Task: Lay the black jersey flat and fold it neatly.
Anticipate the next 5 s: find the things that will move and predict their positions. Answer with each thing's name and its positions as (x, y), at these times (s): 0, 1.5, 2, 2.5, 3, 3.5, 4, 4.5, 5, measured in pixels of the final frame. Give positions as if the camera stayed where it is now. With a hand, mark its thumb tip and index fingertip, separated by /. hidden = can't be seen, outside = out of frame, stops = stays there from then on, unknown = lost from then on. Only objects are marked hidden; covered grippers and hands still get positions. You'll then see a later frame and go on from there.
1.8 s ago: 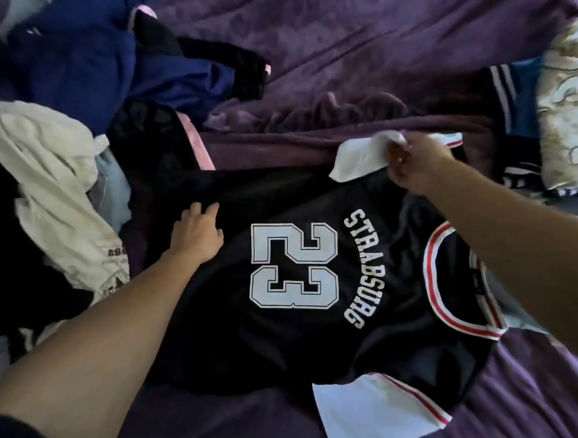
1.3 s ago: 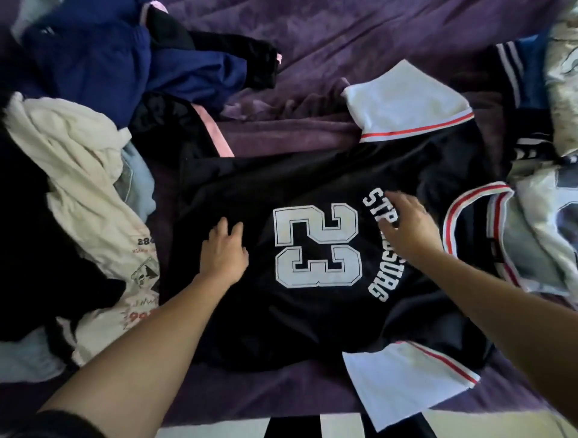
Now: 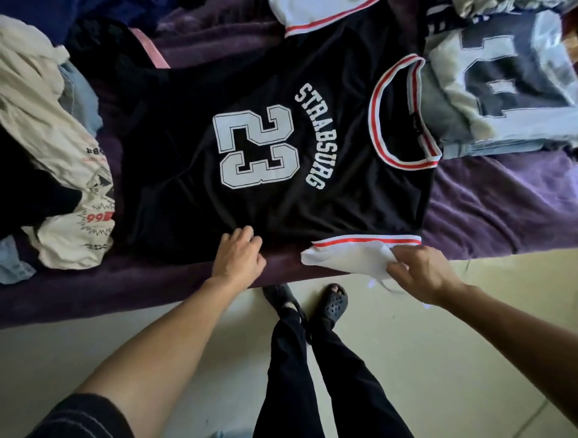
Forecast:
black number 23 jersey with white sleeves: (275, 149) (262, 78) (254, 90) (265, 96) (277, 82) (285, 93) (265, 92) (240, 79) (203, 100)
left hand: (257, 254)/(254, 249) (153, 72)/(141, 59) (167, 58)/(168, 43) (294, 56)/(300, 31) (244, 6)/outside (273, 86)/(291, 66) (296, 94)/(313, 70) (212, 94)/(215, 84) (150, 134)/(153, 125)
right hand: (393, 266)/(404, 275) outside (294, 47)/(295, 28) outside (377, 61)/(366, 61) (365, 74)/(346, 72) (361, 39)/(393, 49) (301, 7)/(311, 2) (205, 66)/(214, 70)

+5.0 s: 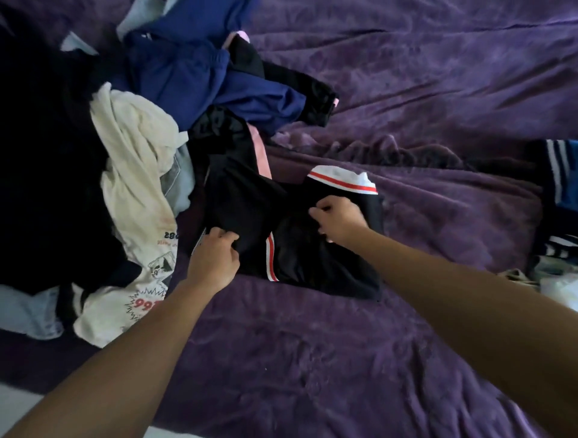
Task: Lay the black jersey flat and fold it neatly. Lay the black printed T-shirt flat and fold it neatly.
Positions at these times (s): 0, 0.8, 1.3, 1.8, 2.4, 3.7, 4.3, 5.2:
black number 23 jersey with white sleeves: (294, 233) (302, 230) (243, 226) (241, 234) (248, 244) outside outside hidden
left hand: (231, 247)/(236, 233) (286, 270)/(289, 262) (146, 231)/(155, 224) (228, 204)/(224, 176) (263, 210)/(262, 175) outside outside outside
right hand: (311, 210)/(316, 209) (357, 217)/(374, 222) (210, 195)/(226, 178) (263, 230)/(269, 200) (276, 248)/(285, 218) outside outside outside

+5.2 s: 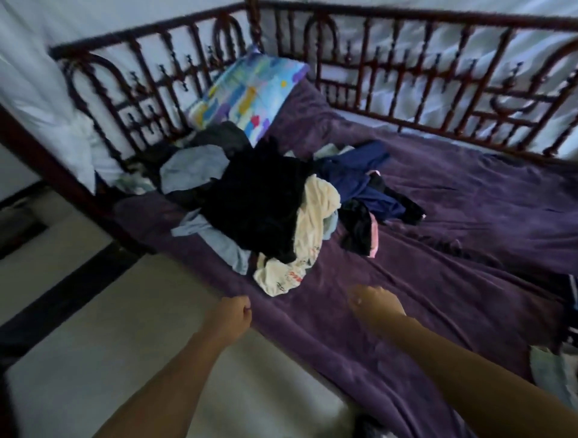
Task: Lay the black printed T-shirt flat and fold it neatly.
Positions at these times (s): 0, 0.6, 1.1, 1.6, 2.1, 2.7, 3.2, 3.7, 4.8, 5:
black printed long-sleeve T-shirt: (257, 200) (257, 200) (264, 203) (260, 191) (284, 170) (282, 150) (267, 177) (267, 175) (379, 270) (404, 301)
left hand: (248, 309)/(249, 306) (210, 251)/(210, 251) (218, 236)/(227, 229) (230, 206)/(236, 207) (222, 125)/(225, 124) (170, 2)/outside (164, 22)/(162, 35) outside (436, 137)/(443, 141) (501, 200)/(509, 204)
right hand: (348, 298)/(349, 297) (280, 248)/(281, 247) (268, 247)/(280, 231) (273, 191)/(272, 197) (309, 120)/(307, 116) outside/(293, 0) outside/(222, 5) (357, 144)/(345, 148) (471, 293)/(468, 305) (521, 353)/(520, 356)

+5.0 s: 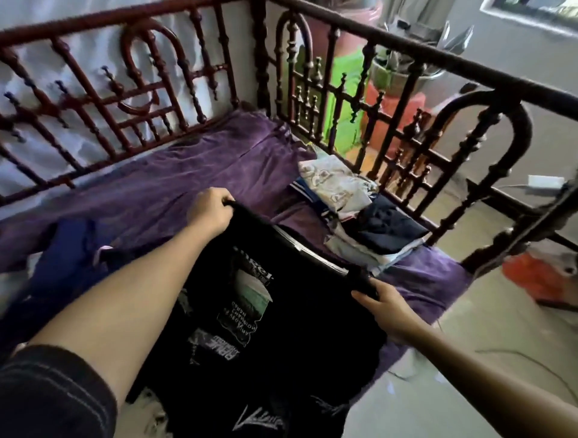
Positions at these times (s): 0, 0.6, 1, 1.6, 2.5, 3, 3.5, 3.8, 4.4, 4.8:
black printed long-sleeve T-shirt: (266, 334) (303, 297) (294, 308) (282, 302) (282, 288) (285, 292) (289, 296) (287, 304) (284, 323) (285, 326)
left hand: (228, 208)/(235, 205) (257, 255)/(256, 254) (209, 330)/(192, 328) (168, 288)/(162, 292) (142, 295)/(132, 311) (208, 326)/(194, 322) (252, 415)/(239, 426) (255, 407)/(251, 409) outside (332, 437)/(327, 437)
right hand: (351, 294)/(351, 294) (363, 265)/(363, 256) (281, 263)/(274, 253) (269, 227)/(270, 223) (272, 240)/(272, 224) (282, 253)/(277, 238) (347, 337)/(337, 319) (368, 358)/(356, 340) (376, 340)/(371, 339) (377, 384)/(354, 374)

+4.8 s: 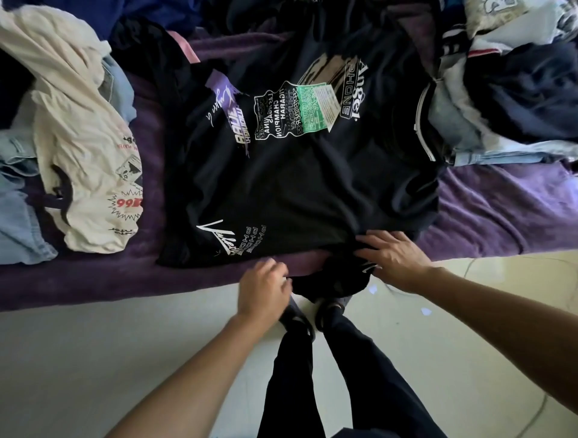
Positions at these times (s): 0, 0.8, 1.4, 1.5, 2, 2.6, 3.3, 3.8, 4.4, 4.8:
black printed long-sleeve T-shirt: (303, 154) (311, 145) (307, 144) (308, 145) (310, 145) (306, 148) (300, 139) (306, 127) (308, 129) (303, 106)
left hand: (289, 281)/(284, 277) (221, 205)/(221, 213) (229, 198)/(206, 184) (227, 189)/(225, 190) (209, 201)/(209, 186) (248, 244)/(245, 225) (215, 135)/(209, 134) (210, 46)/(206, 42) (221, 25)/(213, 17) (161, 46)/(165, 26)
right hand: (371, 269)/(351, 247) (365, 199)/(378, 203) (388, 217)/(409, 232) (395, 206)/(414, 225) (394, 209)/(408, 220) (353, 233)/(345, 214) (349, 110)/(350, 112) outside (345, 16)/(354, 11) (362, 30)/(363, 18)

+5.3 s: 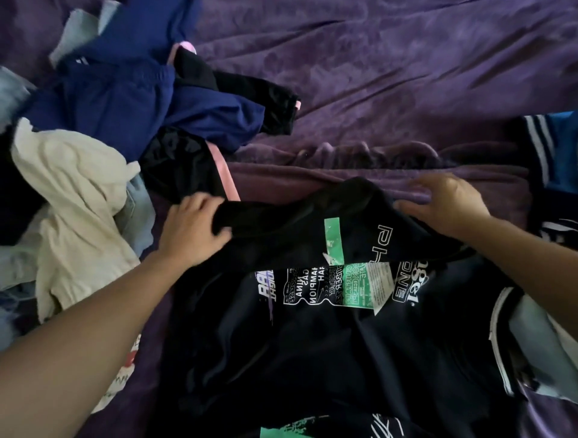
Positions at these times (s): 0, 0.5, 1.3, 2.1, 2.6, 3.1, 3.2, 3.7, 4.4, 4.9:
black printed long-sleeve T-shirt: (339, 312) (334, 335) (332, 388) (296, 400) (283, 393) (270, 405) (251, 408) (209, 401) (226, 379) outside
left hand: (225, 234)/(218, 205) (222, 250)/(230, 234) outside/(236, 415) (245, 424)/(244, 381) (310, 411)/(312, 370) (257, 401)/(274, 368) (196, 401)/(211, 372) outside/(104, 419) (204, 390)/(189, 355) outside/(279, 407)
right hand: (394, 206)/(405, 188) (402, 237)/(402, 217) outside/(411, 433) (401, 427)/(421, 389) (396, 406)/(416, 386) outside/(347, 405) outside/(306, 386) (184, 432)/(194, 393) (237, 405)/(250, 370) outside

